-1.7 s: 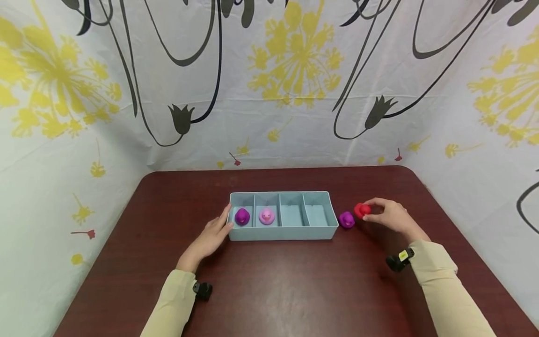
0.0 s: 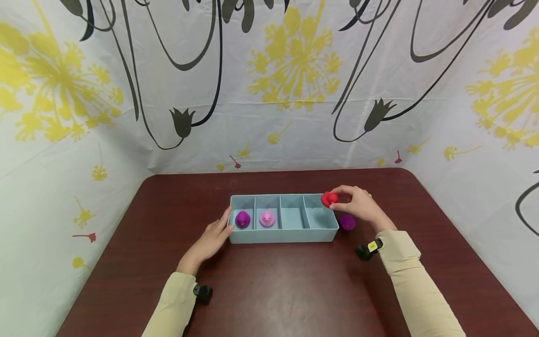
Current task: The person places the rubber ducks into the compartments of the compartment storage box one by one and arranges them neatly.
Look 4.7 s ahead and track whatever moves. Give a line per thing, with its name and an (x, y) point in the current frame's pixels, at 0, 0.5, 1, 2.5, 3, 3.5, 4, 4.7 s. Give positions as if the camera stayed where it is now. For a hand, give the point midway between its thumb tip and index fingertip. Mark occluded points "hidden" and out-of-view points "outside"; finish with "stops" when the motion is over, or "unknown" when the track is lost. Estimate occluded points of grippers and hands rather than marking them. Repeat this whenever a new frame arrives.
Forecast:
red rubber duck: (329, 199) (311, 201) (297, 207) (290, 219) stops
right hand: (335, 201) (317, 203) (303, 211) (295, 221) (295, 217) (300, 214) (313, 209) (334, 209)

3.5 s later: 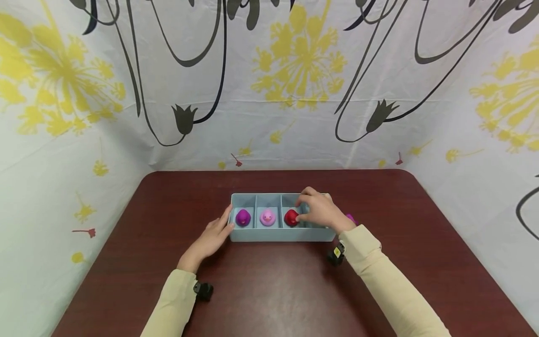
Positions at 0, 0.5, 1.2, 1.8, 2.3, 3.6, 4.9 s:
purple rubber duck: (349, 219) (349, 219) (349, 219) (349, 219) (348, 221) (349, 214) (325, 202)
right hand: (301, 214) (314, 209) (335, 209) (348, 215) (352, 221) (354, 216) (330, 205)

